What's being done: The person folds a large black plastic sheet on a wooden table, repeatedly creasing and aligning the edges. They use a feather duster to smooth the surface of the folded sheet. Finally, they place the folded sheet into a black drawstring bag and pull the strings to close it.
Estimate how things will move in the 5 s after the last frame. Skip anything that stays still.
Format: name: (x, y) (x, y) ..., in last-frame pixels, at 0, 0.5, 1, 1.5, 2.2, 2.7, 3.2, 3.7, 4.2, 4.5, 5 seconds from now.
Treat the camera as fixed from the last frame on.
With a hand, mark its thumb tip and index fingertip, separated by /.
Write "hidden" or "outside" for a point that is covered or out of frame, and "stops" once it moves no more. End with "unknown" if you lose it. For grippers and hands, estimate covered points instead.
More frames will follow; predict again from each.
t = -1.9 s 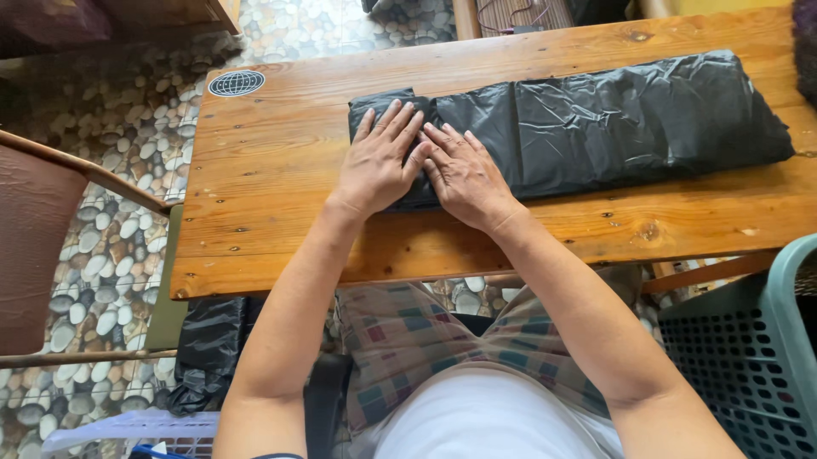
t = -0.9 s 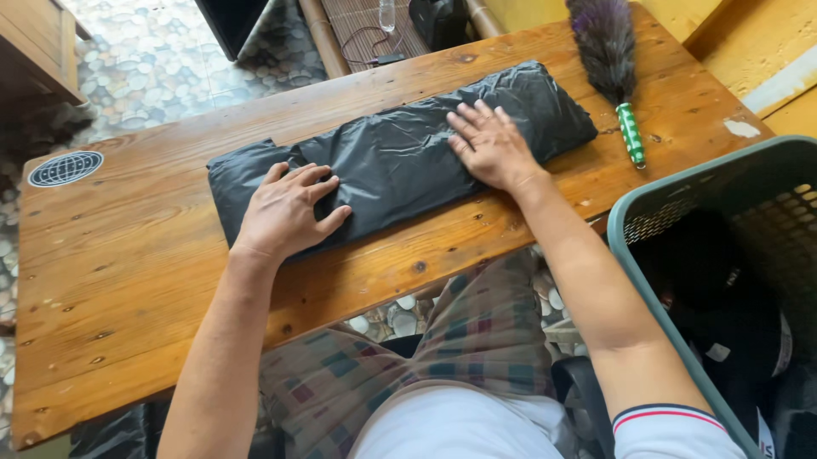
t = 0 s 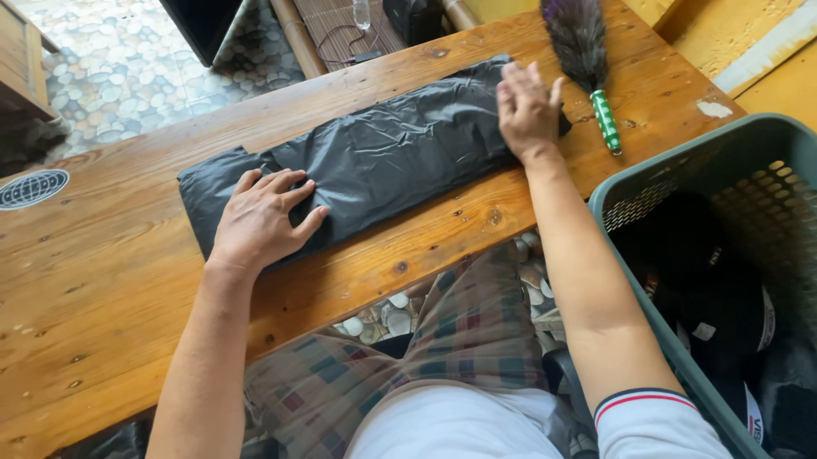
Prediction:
black plastic sheet: (375, 158) (375, 158) (381, 156) (381, 157) (399, 144) (318, 180) (304, 182) (303, 181) (300, 180) (304, 182) (308, 184)
left hand: (326, 208)/(313, 186) (325, 210)/(315, 186) (324, 210)/(314, 186) (323, 208)/(313, 185) (323, 208)/(313, 183) (315, 224)/(304, 182) (333, 247)/(281, 188) (237, 234)/(186, 186) (271, 224)/(221, 185) (290, 238)/(246, 188) (296, 243)/(259, 194)
right hand: (500, 85)/(502, 65) (540, 133)/(539, 141) (518, 141)/(516, 149) (475, 127)/(499, 130) (457, 126)/(479, 100) (383, 216)/(329, 178) (348, 218)/(304, 165) (345, 221)/(296, 182) (293, 245)/(275, 207) (294, 247)/(275, 207) (298, 227)/(285, 190)

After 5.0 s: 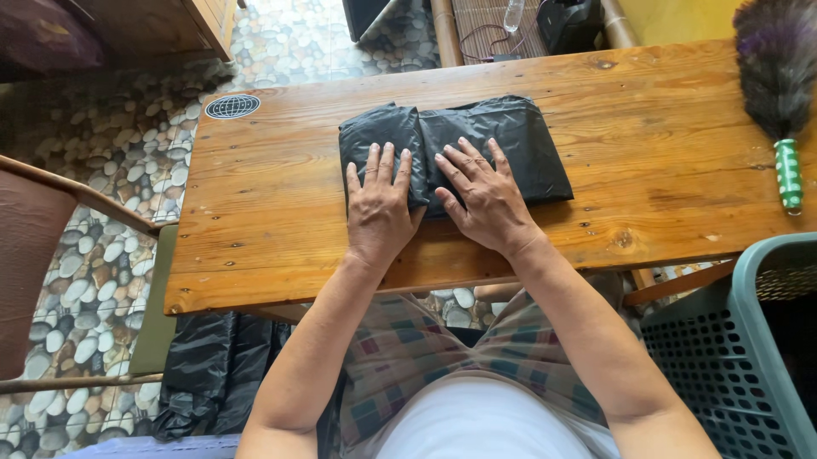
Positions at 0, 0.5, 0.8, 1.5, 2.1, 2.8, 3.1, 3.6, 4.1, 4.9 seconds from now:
left hand: (421, 207)/(408, 153) (430, 213)/(410, 159) (426, 195)/(410, 161) (435, 158)/(427, 139) (427, 163)/(400, 136) (379, 190)/(355, 140) (376, 187)/(357, 141) (404, 193)/(377, 138) (405, 205)/(389, 148) (406, 203)/(391, 146)
right hand: (434, 192)/(433, 155) (427, 202)/(424, 158) (429, 199)/(418, 166) (466, 163)/(466, 139) (448, 214)/(432, 166) (455, 205)/(431, 158) (450, 198)/(425, 165) (443, 197)/(417, 172) (520, 196)/(524, 133) (549, 177)/(524, 140)

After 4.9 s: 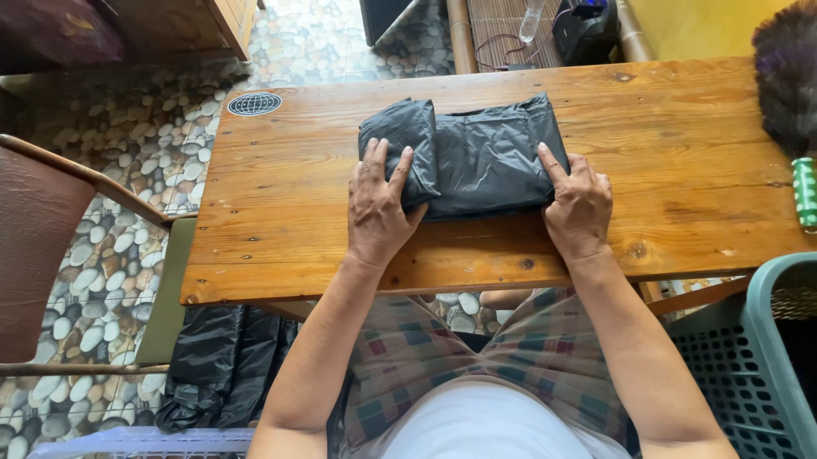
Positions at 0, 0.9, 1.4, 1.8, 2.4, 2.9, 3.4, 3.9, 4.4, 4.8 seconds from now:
left hand: (422, 206)/(410, 149) (423, 213)/(419, 162) (423, 214)/(419, 164) (423, 214)/(419, 165) (439, 157)/(413, 162) (442, 167)/(441, 144) (444, 169)/(440, 145) (444, 165)/(442, 143) (434, 152)/(435, 119) (440, 153)/(431, 144)
right hand: (564, 187)/(541, 149) (498, 152)/(522, 121) (489, 163)/(513, 134) (489, 164)/(512, 135) (444, 166)/(448, 139) (453, 154)/(457, 126) (460, 152)/(462, 126) (545, 175)/(582, 152) (430, 219)/(438, 174) (433, 220)/(434, 179)

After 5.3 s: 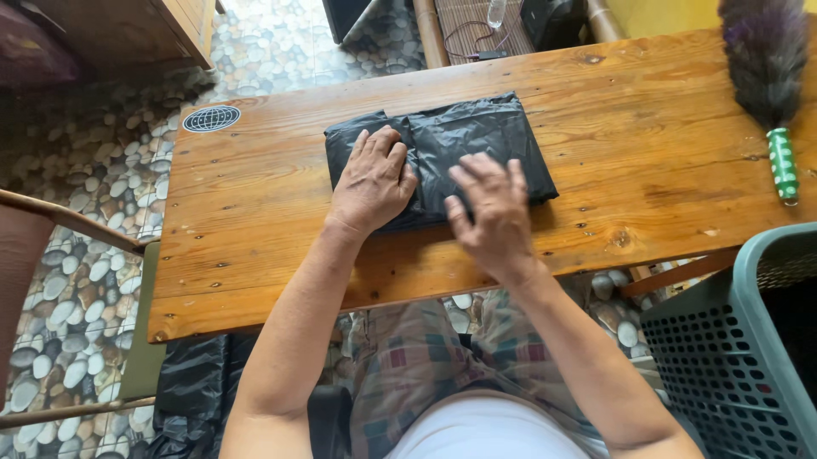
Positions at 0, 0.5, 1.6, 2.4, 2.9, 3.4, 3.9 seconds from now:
left hand: (413, 168)/(403, 158) (411, 169)/(402, 161) (439, 185)/(424, 158) (429, 191)/(397, 134) (380, 217)/(349, 148) (376, 206)/(348, 150) (384, 218)/(368, 155)
right hand: (448, 201)/(449, 170) (534, 172)/(569, 148) (521, 156)/(528, 146) (439, 218)/(450, 158) (421, 219)/(398, 165) (411, 202)/(386, 182) (401, 208)/(396, 192)

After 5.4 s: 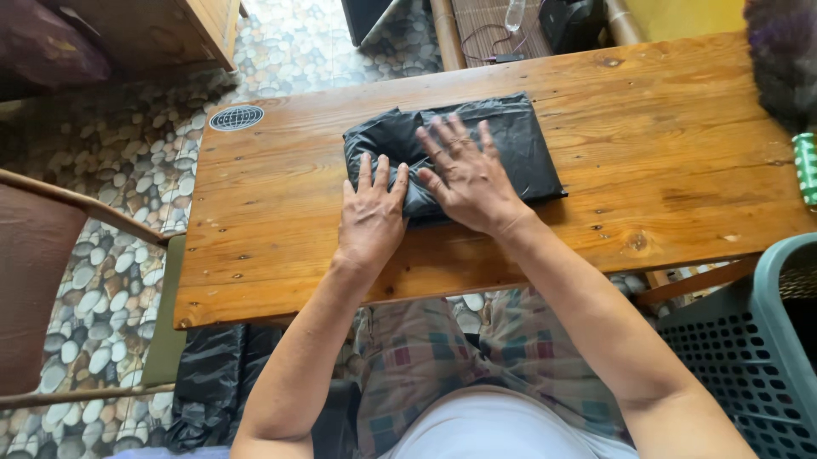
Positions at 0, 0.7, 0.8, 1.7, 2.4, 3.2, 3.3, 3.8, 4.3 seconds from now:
black plastic sheet: (452, 158) (456, 157) (455, 156) (455, 160) (448, 159) (456, 152) (456, 151) (442, 143) (455, 153)
left hand: (406, 215)/(404, 168) (422, 169)/(419, 143) (422, 169)/(418, 141) (428, 175)/(419, 149) stops
right hand: (416, 173)/(417, 133) (415, 183)/(412, 151) (418, 181)/(412, 148) (460, 150)/(467, 125) (531, 151)/(563, 134) (508, 161)/(522, 168) (481, 175)/(506, 176) (452, 184)/(474, 158) (514, 147)/(532, 143)

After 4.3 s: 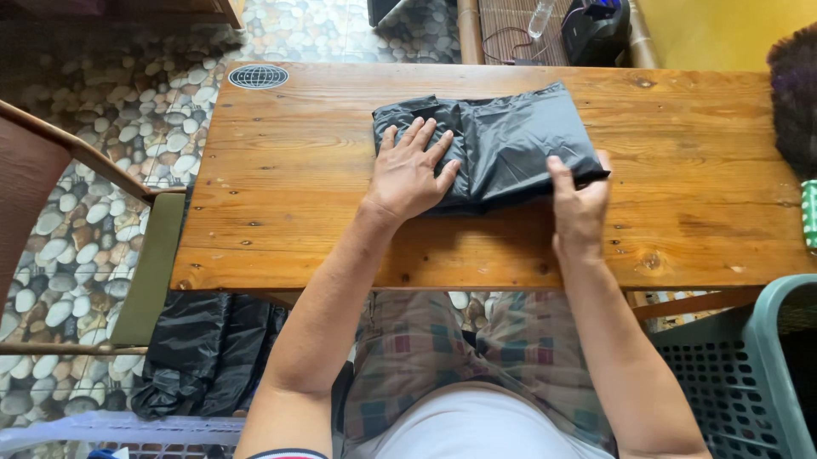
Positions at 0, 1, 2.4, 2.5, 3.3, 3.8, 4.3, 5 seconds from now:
black plastic sheet: (485, 149) (478, 148) (475, 143) (474, 143) (476, 145) (473, 145) (469, 149) (467, 152)
left hand: (459, 164)/(451, 135) (393, 178)/(374, 122) (407, 184)/(387, 124) (409, 181)/(391, 125) (401, 188)/(417, 141) (408, 189)/(422, 146) (408, 187)/(420, 145) (406, 181)/(421, 142)
right hand: (548, 152)/(566, 151) (477, 195)/(460, 144) (450, 184)/(426, 159) (450, 184)/(426, 159) (476, 196)/(460, 149) (549, 185)/(536, 122) (569, 187)/(558, 151) (509, 139)/(525, 108)

